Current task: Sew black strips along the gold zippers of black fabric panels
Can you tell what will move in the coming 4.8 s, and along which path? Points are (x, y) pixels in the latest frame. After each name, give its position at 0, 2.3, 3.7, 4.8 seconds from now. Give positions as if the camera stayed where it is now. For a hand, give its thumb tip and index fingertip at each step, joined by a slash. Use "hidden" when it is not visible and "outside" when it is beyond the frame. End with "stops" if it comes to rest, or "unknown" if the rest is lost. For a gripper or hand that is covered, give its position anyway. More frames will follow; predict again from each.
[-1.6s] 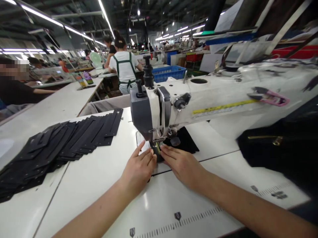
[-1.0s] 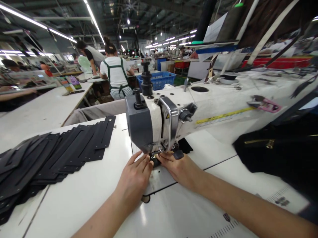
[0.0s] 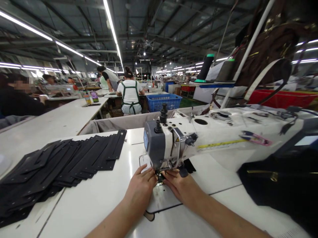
black zipper panel with attached strip: (180, 169) (199, 198) (190, 196) (189, 194)
left hand: (157, 179)/(160, 181) (166, 198)/(169, 192) (163, 185)/(165, 182) (160, 178)/(162, 179)
right hand: (166, 179)/(161, 178) (188, 157)/(191, 160) (172, 182)/(165, 180) (169, 176)/(165, 178)

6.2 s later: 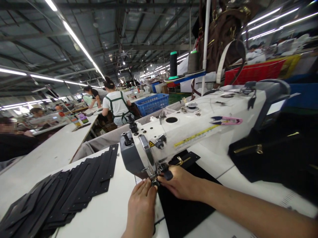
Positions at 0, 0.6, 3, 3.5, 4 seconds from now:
black zipper panel with attached strip: (186, 195) (216, 225) hidden hidden hidden
black fabric panel with gold zipper: (261, 152) (261, 152) (261, 152) (263, 153) outside
left hand: (153, 191)/(157, 190) (168, 233)/(161, 215) unknown
right hand: (164, 184)/(160, 187) (194, 235)/(184, 202) outside (298, 150)/(302, 157) outside

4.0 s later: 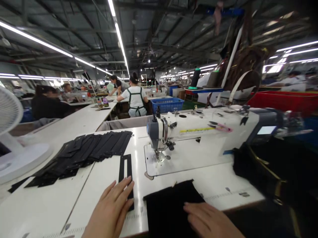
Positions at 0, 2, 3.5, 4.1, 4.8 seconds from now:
black fabric panel with gold zipper: (175, 212) (189, 193) (188, 197) (185, 195) (182, 189)
black slotted strip: (126, 181) (127, 176) (134, 204) (157, 193) (163, 183)
left hand: (131, 202)/(137, 184) (162, 181)/(164, 182) (118, 230)/(137, 202) (145, 176)/(152, 169) (158, 177)/(160, 172)
right hand: (197, 213)/(185, 216) (189, 224)/(181, 218) (171, 185)/(166, 197) (169, 178)/(161, 169) (170, 181)/(161, 165)

